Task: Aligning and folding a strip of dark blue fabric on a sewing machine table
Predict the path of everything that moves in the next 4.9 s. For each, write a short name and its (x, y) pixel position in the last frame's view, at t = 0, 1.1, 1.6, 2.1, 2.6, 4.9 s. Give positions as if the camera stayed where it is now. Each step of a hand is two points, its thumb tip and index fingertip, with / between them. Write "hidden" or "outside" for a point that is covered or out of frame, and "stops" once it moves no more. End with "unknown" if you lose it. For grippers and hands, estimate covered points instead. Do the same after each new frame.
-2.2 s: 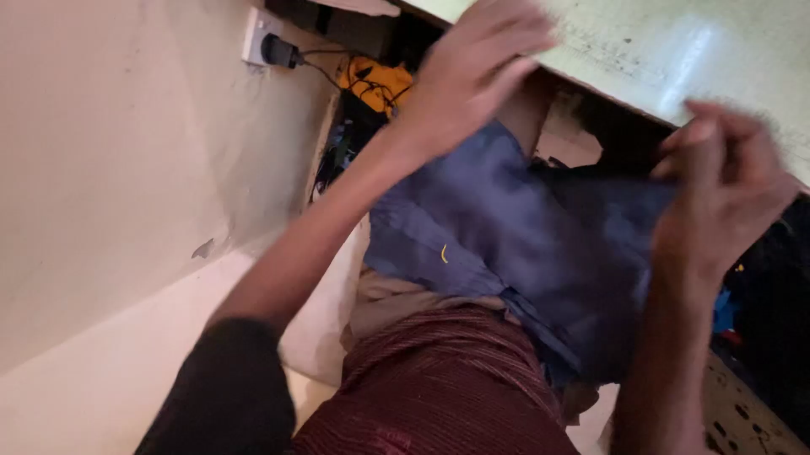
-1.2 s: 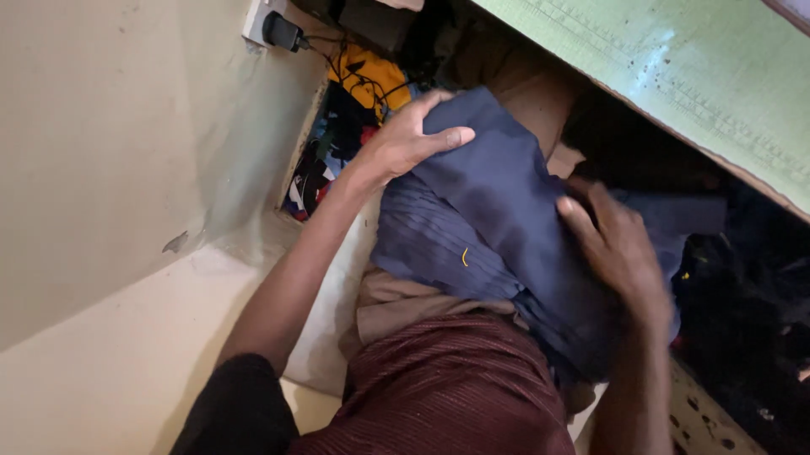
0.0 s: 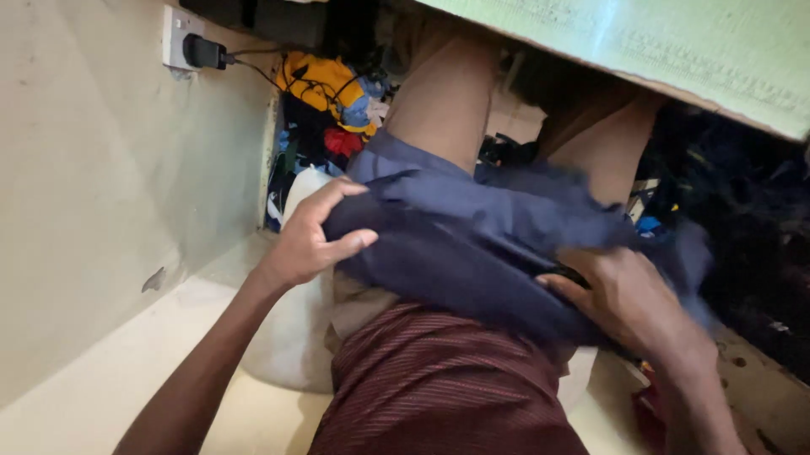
stack of dark blue fabric pieces: (494, 250) (549, 247) stops
dark blue fabric strip: hidden (374, 255) (396, 258) (394, 256) (382, 260) (525, 102)
left hand: (372, 233)/(370, 195) (334, 176)/(340, 176) (326, 174)/(342, 176) (330, 177)/(341, 183) (348, 203)/(354, 157) unknown
right hand: (544, 282)/(568, 285) (348, 222)/(360, 192) (366, 183)/(362, 166) (362, 181)/(363, 157) (346, 185)/(352, 175) (494, 253)/(489, 287)

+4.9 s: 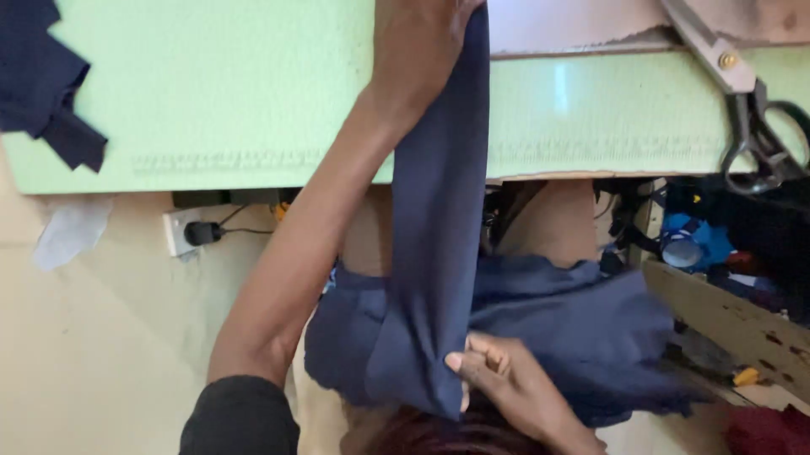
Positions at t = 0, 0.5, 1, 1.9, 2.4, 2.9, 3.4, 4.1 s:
dark blue fabric strip: (439, 209) (432, 202) (427, 186) (432, 98) (433, 93) (437, 4) outside hidden
right hand: (451, 355)/(460, 387) (445, 333)/(457, 367) (448, 321)/(467, 355) (459, 207)/(460, 213) (451, 245)/(462, 247) (465, 162)/(477, 139) (514, 77)/(486, 52) (509, 143)/(501, 134)

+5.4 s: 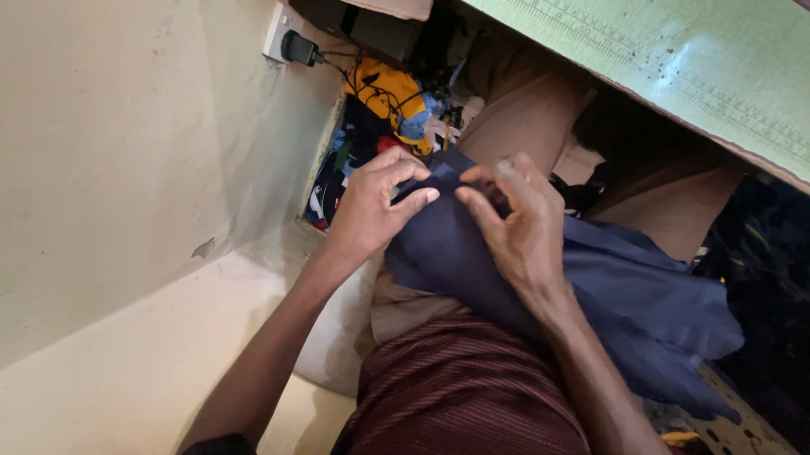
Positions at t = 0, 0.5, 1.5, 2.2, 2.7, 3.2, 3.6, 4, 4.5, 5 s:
dark blue fabric strip: (468, 259) (456, 256) (441, 263) (438, 261) (439, 261) (472, 269) (474, 276) (477, 280) (500, 287) (540, 336)
left hand: (434, 191)/(430, 182) (422, 160)/(429, 179) (447, 193)/(445, 187) (445, 191)/(442, 182) (444, 189)/(435, 183) (442, 190)/(446, 165) (441, 191)/(447, 180) (456, 205)/(457, 181) (432, 201)/(439, 200) (461, 319)/(459, 310)
right hand: (460, 186)/(466, 172) (446, 191)/(447, 187) (443, 222)/(438, 224) (441, 223)/(438, 222) (440, 223)/(436, 222) (469, 194)/(469, 184) (450, 201)/(459, 197) (461, 202)/(467, 198) (578, 340)/(581, 330) (588, 335)/(593, 325)

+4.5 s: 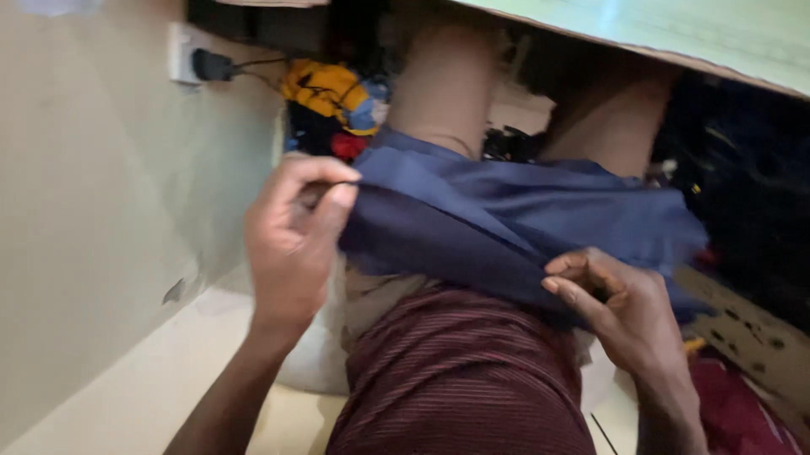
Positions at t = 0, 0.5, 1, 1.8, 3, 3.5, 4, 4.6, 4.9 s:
dark blue fabric strip: (449, 253) (487, 290) (433, 240) (527, 21) (537, 21) outside outside outside outside
left hand: (345, 185)/(352, 182) (368, 293)/(374, 286) (270, 91)/(255, 76) unknown
right hand: (546, 285)/(548, 274) (549, 277)/(552, 266) (558, 325)/(558, 310) (514, 178)/(512, 185) (506, 165)/(525, 190) (519, 110)/(525, 131) (513, 137)/(518, 142) (520, 140)/(525, 150) (552, 66)/(558, 90)

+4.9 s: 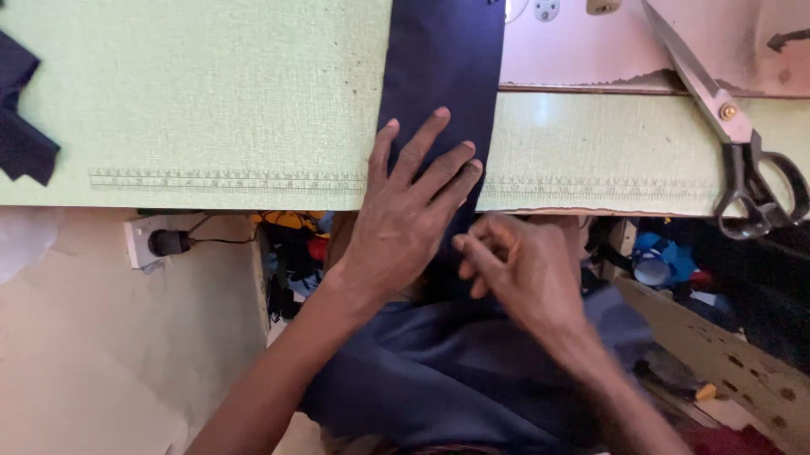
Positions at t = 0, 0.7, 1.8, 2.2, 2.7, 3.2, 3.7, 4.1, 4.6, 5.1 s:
dark blue fabric strip: (443, 70) (446, 31) hidden hidden hidden hidden hidden hidden hidden hidden
dark blue fabric strip: hidden hidden (359, 407) (346, 413) (341, 450) (327, 444) (343, 449) outside outside outside
left hand: (456, 191)/(475, 168) (456, 125)/(477, 100) (310, 369)/(302, 343) (292, 366)/(297, 349) (320, 355)/(315, 344) (314, 352)/(313, 351) (297, 398)/(291, 380) (310, 406)/(306, 383) (302, 424)/(314, 405) (287, 427)/(292, 422)
right hand: (457, 240)/(467, 260) (523, 142)/(490, 104) (342, 365)/(344, 347) (330, 362)/(319, 361) outside (322, 442)/(311, 441) (329, 413)/(326, 398) (316, 431)/(321, 417) (335, 403)/(343, 388) (373, 435)/(375, 425)

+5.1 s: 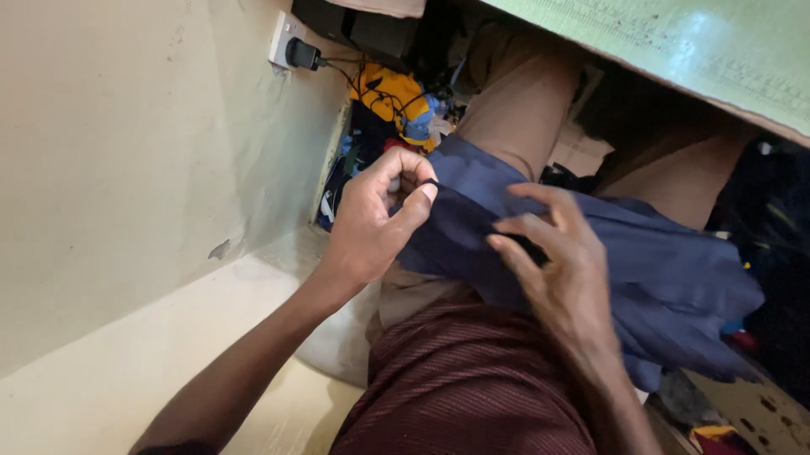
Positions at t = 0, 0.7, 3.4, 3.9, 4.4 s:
dark blue fabric strip: (471, 253) (506, 256) (601, 114) (608, 105) (619, 82)
left hand: (429, 186)/(433, 186) (450, 174)/(459, 171) unknown
right hand: (490, 237)/(494, 230) (544, 306)/(567, 302) (555, 233)/(554, 246) (553, 223)/(566, 250) (553, 210)/(563, 231)

